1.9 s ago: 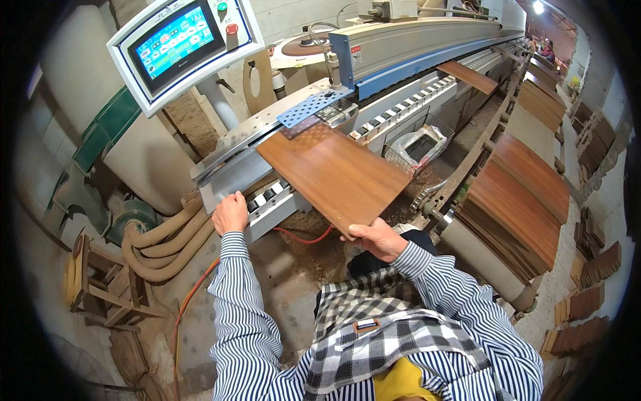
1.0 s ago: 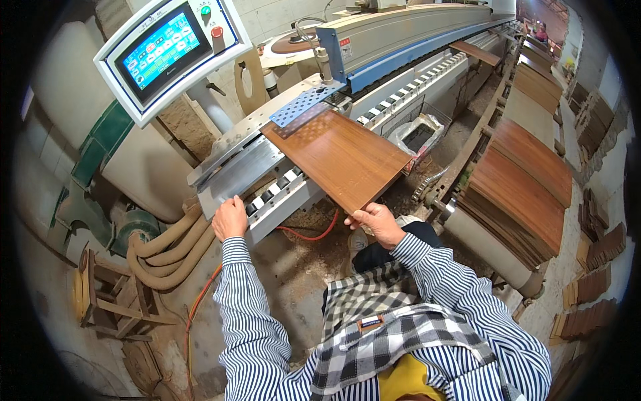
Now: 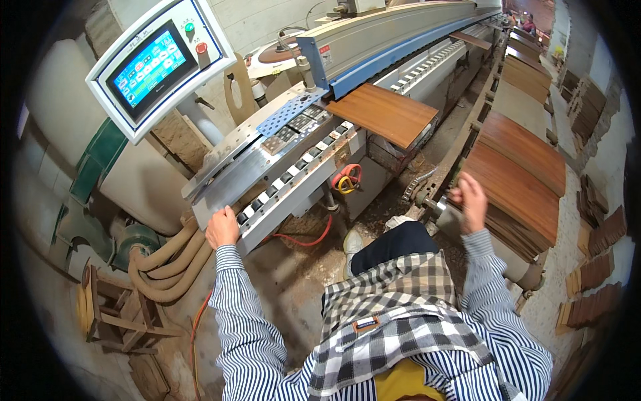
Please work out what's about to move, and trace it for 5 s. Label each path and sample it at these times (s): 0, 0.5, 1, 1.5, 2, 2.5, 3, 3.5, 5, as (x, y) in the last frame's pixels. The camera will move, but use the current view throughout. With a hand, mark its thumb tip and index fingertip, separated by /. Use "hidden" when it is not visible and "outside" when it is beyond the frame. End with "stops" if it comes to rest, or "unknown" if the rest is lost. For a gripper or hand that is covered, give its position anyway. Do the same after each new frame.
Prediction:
brown wood-grain panel: (514, 189) (508, 190) (493, 194) (402, 178) (292, 192) (290, 183) (319, 158) (364, 128) (468, 40)
brown wood-grain panel: hidden hidden hidden (511, 192) (511, 192) (511, 192) (511, 192) (511, 192) (498, 195)
right hand: (464, 181)/(462, 173) (551, 234)/(553, 233) (511, 243)/(508, 241) (449, 238)/(445, 220) (326, 245)/(313, 236) (318, 241)/(311, 238) (350, 207)/(347, 214) (394, 167)/(387, 179) (519, 240)/(514, 241)

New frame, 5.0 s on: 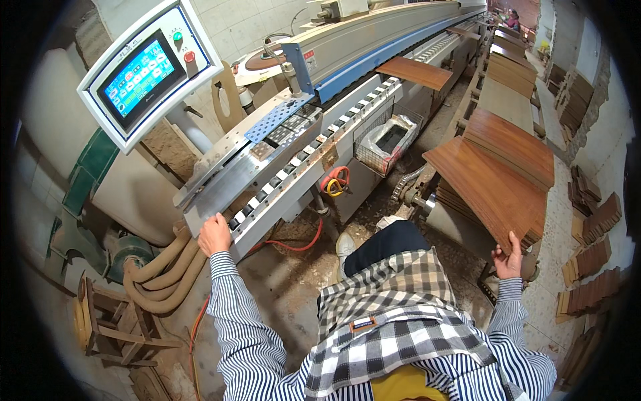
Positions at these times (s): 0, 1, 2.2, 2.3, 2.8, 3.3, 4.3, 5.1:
brown wood-grain panel: (488, 190) (276, 191) (325, 140) (338, 133) (408, 53) stops
brown wood-grain panel: hidden (497, 185) (497, 185) (497, 185) (497, 185) (494, 186) (340, 176) (289, 181)
right hand: (512, 233)/(507, 235) (325, 247)/(312, 241) (367, 180)/(364, 193) (376, 172)/(372, 184) (526, 221)/(537, 217) (533, 236)/(534, 233) (390, 221)/(384, 211) (316, 238)/(308, 234)

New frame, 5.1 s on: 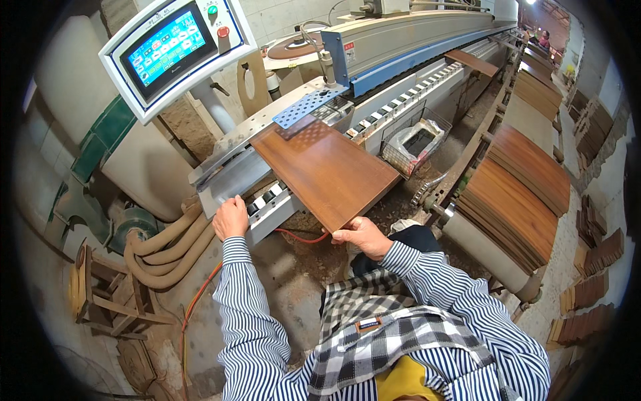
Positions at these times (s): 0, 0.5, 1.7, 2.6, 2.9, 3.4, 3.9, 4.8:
brown wood-grain panel: (327, 172) (356, 151) (465, 75) stops
brown wood-grain panel: (515, 207) (515, 207) (515, 207) (464, 194) (380, 179) (311, 185) (320, 176) (398, 129)
right hand: (336, 233)/(328, 227) (368, 203)/(361, 210) (546, 252)/(549, 252) (482, 263)/(480, 251) (425, 233)/(418, 220) (328, 246)/(315, 234) (329, 236)/(323, 233) (404, 169)/(398, 182)

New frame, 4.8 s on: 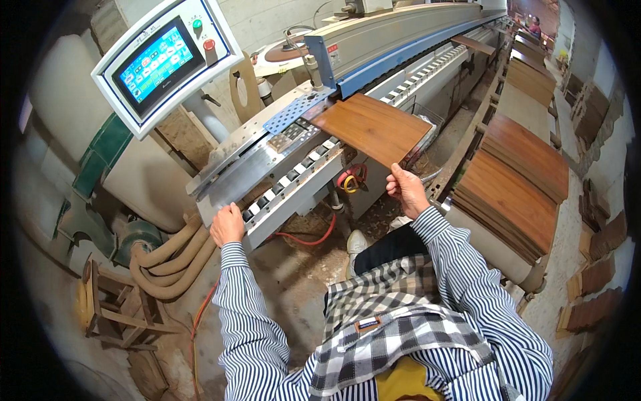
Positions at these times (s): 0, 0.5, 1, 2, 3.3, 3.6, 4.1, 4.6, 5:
brown wood-grain panel: (373, 128) (477, 44) (477, 44) (477, 44) (477, 44) (477, 44) (477, 44) (477, 44) hidden
brown wood-grain panel: (512, 198) (512, 198) (509, 197) (358, 175) (329, 157) (354, 141) (426, 89) stops
brown wood-grain panel: hidden hidden hidden (510, 197) (510, 197) (510, 197) (510, 197) (508, 195) (496, 203)
right hand: (395, 166)/(391, 180) (534, 230)/(539, 226) (538, 249)/(539, 247) (401, 221)/(395, 208) (357, 206)/(350, 210) (382, 181)/(373, 193) (484, 205)/(491, 196) (544, 244)/(546, 244) (514, 256)/(509, 256)

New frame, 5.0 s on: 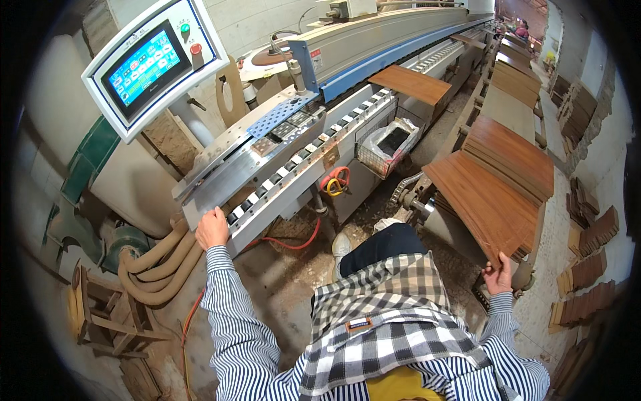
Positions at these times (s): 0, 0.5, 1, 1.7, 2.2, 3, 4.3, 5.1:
brown wood-grain panel: (481, 202) (406, 179) (282, 180) (278, 174) (311, 150) (390, 61) stops
brown wood-grain panel: hidden (491, 198) (491, 198) (491, 198) (491, 198) (491, 198) (422, 181) (262, 189)
right hand: (501, 254)/(496, 254) (454, 239)/(451, 225) (323, 228)/(310, 223) (313, 234)/(305, 229) (348, 197)/(342, 203) (523, 238)/(532, 239) (469, 245)/(463, 231) (312, 240)/(299, 235)

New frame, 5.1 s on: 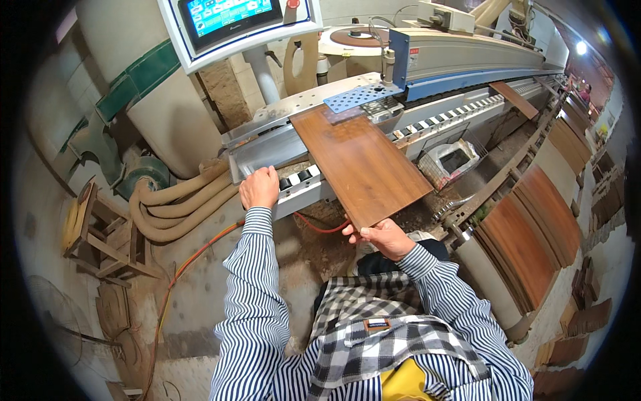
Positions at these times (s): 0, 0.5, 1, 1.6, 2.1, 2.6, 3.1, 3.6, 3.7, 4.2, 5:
brown wood-grain panel: (359, 165) (381, 160) (421, 145) (520, 107) stops
brown wood-grain panel: (521, 246) (521, 246) (521, 246) (521, 246) (521, 246) (511, 249) (454, 192) (369, 165) (364, 163) (378, 158) (422, 140)
left hand: (271, 168)/(268, 178) (270, 167)/(266, 178) (271, 167)/(266, 178) (270, 167)/(265, 176) (265, 168)/(260, 176) (269, 167)/(263, 174) (275, 177)/(274, 179) (285, 169)/(275, 172) (284, 169)/(275, 174) (286, 172)/(280, 176) (280, 172)/(280, 177)
right hand: (364, 230)/(350, 221) (374, 220)/(367, 218) (422, 194)/(411, 202) (516, 263)/(526, 259) (532, 295)/(535, 296) (498, 298)/(499, 292) (475, 256)/(473, 242) (378, 225)/(367, 213) (368, 225)/(358, 213) (386, 213)/(381, 210) (443, 179)/(436, 189)

